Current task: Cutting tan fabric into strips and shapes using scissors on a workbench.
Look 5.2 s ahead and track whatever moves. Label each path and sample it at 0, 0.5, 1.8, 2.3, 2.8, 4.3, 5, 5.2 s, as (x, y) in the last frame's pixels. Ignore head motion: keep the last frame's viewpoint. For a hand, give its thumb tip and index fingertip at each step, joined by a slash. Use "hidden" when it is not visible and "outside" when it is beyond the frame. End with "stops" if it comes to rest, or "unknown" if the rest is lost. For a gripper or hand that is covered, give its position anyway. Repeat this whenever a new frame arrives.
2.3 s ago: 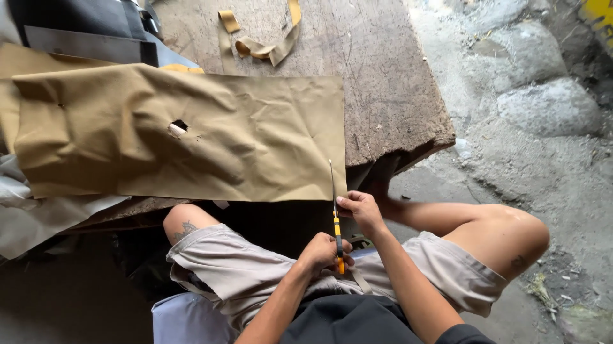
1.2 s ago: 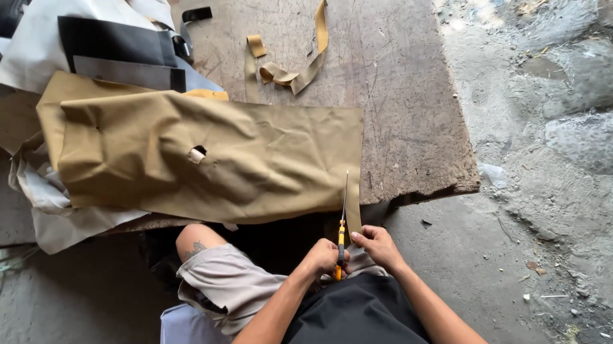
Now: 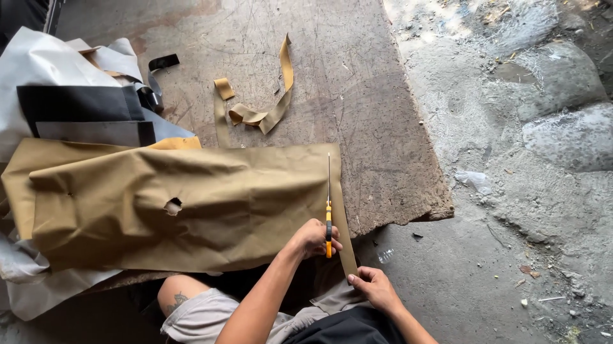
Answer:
yellow and black scissors: (329, 212) (328, 196) (271, 255) (293, 302) (299, 336) (320, 286) (317, 271) (317, 255)
tan fabric strip: hidden (344, 221) (316, 111) (283, 83) stops
left hand: (337, 235)/(338, 240) (336, 216)/(338, 220) (280, 284)/(282, 280) (297, 336)/(286, 340) outside (334, 314)/(329, 318) (330, 298)/(329, 299) (330, 283)/(329, 285)
right hand: (349, 277)/(354, 284) (356, 278)/(360, 282) (268, 92)/(272, 72) (312, 271)/(318, 273) (313, 253)/(316, 252) (325, 268)/(326, 270) (328, 280)/(329, 282) (332, 279)/(333, 281)

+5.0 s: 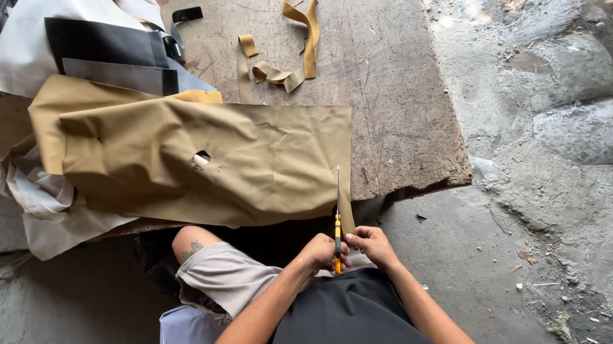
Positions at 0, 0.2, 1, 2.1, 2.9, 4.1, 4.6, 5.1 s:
yellow and black scissors: (337, 226) (338, 211) (343, 179) (345, 147) (319, 230) (319, 264) (329, 257) (333, 242)
tan fabric strip: hidden hidden hidden (364, 184) (365, 181) (340, 246) (343, 246) (345, 242)
left hand: (350, 251)/(348, 253) (350, 237)/(348, 241) (353, 200)/(354, 205) (351, 168)/(352, 171) (327, 256)/(333, 259) (330, 289)/(325, 299) (342, 280)/(340, 288) (347, 266)/(344, 272)
right hand: (346, 237)/(346, 240) (350, 237)/(350, 239) (358, 239)/(362, 245) (378, 244)/(378, 245) (375, 237)/(377, 244) (327, 226)/(329, 232) stops

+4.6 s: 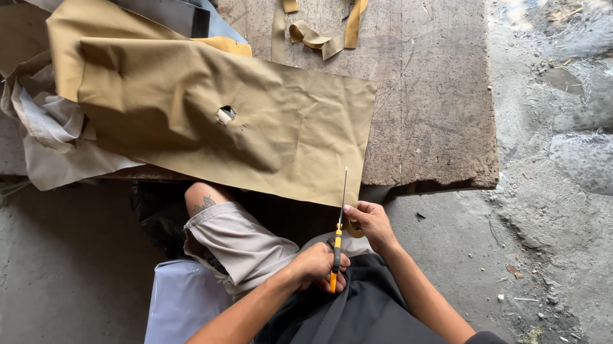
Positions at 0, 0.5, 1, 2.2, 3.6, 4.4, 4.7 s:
yellow and black scissors: (338, 237) (344, 223) (347, 212) (358, 176) (376, 134) (297, 217) (300, 220)
tan fabric strip: (353, 228) (357, 225) hidden hidden hidden (438, 82) (350, 34)
tan fabric strip: hidden hidden hidden hidden (379, 192) (412, 77) (358, 36)
left hand: (349, 262)/(344, 270) (354, 249)/(349, 254) (356, 239)/(353, 243) (365, 199)/(365, 203) (379, 157)/(378, 161) (312, 241)/(313, 244) (313, 241)/(314, 244)
right hand: (344, 208)/(348, 217) (344, 210)/(345, 216) (351, 221)/(352, 224) (361, 236)/(362, 241) (380, 256)/(386, 262) (416, 32)/(420, 29) (366, 56)/(387, 36)

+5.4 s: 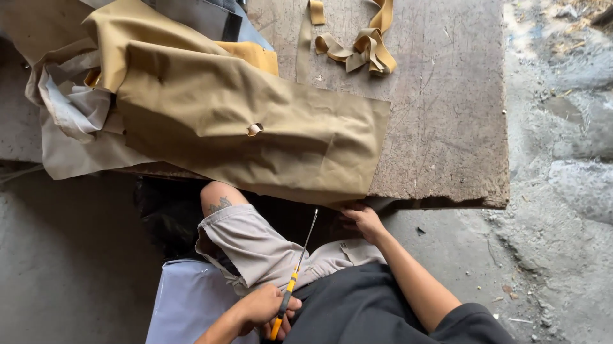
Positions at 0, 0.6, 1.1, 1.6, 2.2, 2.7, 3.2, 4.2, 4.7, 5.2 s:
yellow and black scissors: (293, 280) (327, 273) (347, 259) (354, 240) (359, 222) (363, 208) (369, 196) (379, 166) (385, 155) (332, 234)
tan fabric strip: hidden hidden hidden hidden hidden hidden hidden (382, 199) (387, 202) (412, 161)
left hand: (303, 302)/(293, 316) (335, 295)/(321, 305) (356, 285)/(341, 293) (360, 267)/(356, 274) (368, 249)/(360, 254) (370, 236)/(364, 240) (375, 221)/(370, 226) (382, 188)/(381, 192) (383, 177)/(386, 182) (337, 261)/(337, 263)
right hand: (343, 211)/(342, 209) (348, 224)/(346, 224) (355, 225)/(354, 228) (359, 228)/(356, 229) (360, 239)/(361, 241) (365, 248)/(368, 250) (366, 256)/(367, 256) (375, 261)/(374, 263) (381, 266)/(379, 263) (438, 155)/(434, 148)

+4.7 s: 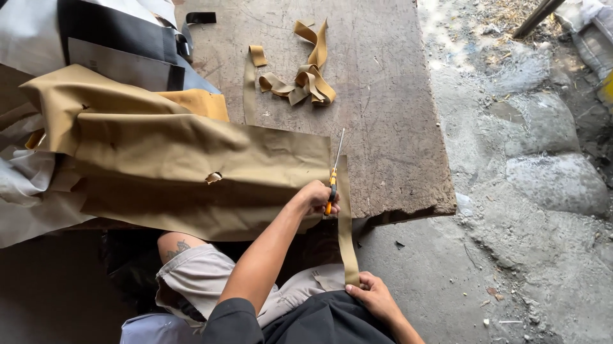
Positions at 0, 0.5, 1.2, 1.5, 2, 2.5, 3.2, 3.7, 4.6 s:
yellow and black scissors: (333, 178) (291, 263) (236, 283) (244, 280) (237, 279) (276, 256) (359, 271) (346, 250) (339, 257)
tan fabric sheet with a hole: (196, 170) (196, 170) (196, 167) (202, 169) (207, 152) (205, 149) (208, 152) (207, 156) (206, 159)
tan fabric strip: (346, 222) (359, 179) (327, 64) stops
left hand: (335, 198)/(338, 202) (298, 290)/(299, 292) (252, 300)/(253, 300) (259, 295)/(259, 296) (252, 296)/(254, 288) (289, 276)/(288, 286) (378, 291)/(375, 307) (365, 269)/(364, 278) (353, 278)/(354, 286)
right hand: (347, 287)/(345, 285) (371, 172)/(369, 166) (301, 144)/(321, 121) (320, 127)/(325, 133) (317, 113)/(326, 114) (333, 182)/(343, 174) (347, 208)/(352, 202) (343, 218)/(342, 212) (337, 225)/(336, 223)

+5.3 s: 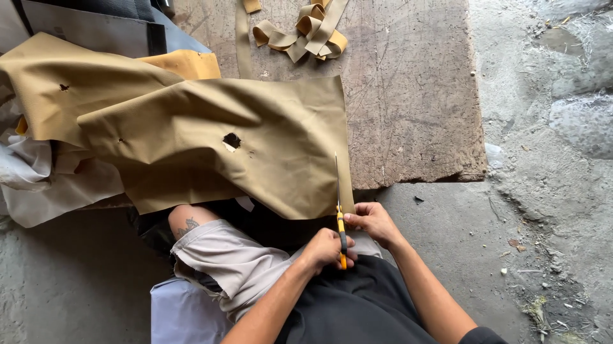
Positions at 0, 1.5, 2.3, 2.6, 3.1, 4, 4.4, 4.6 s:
yellow and black scissors: (340, 220) (335, 196) (338, 171) (339, 156) (337, 141) (299, 241) stops
tan fabric sheet with a hole: (205, 137) (205, 143) (202, 145) (203, 144) (204, 145) (196, 149) (200, 147) (207, 147)
tan fabric strip: hidden hidden hidden hidden (344, 174) (362, 96) (335, 22) (335, 22)
left hand: (356, 243)/(351, 248) (349, 221)/(345, 227) (349, 194)/(347, 199) (349, 180)/(348, 184) (343, 165)/(346, 169) (313, 268)/(316, 266) stops
right hand: (342, 217)/(343, 217) (331, 219)/(332, 218) (334, 229)/(334, 226) (334, 231)/(336, 230) (339, 232)/(339, 231) (356, 112)/(357, 100) (322, 133)/(345, 115) (334, 127)/(344, 119)

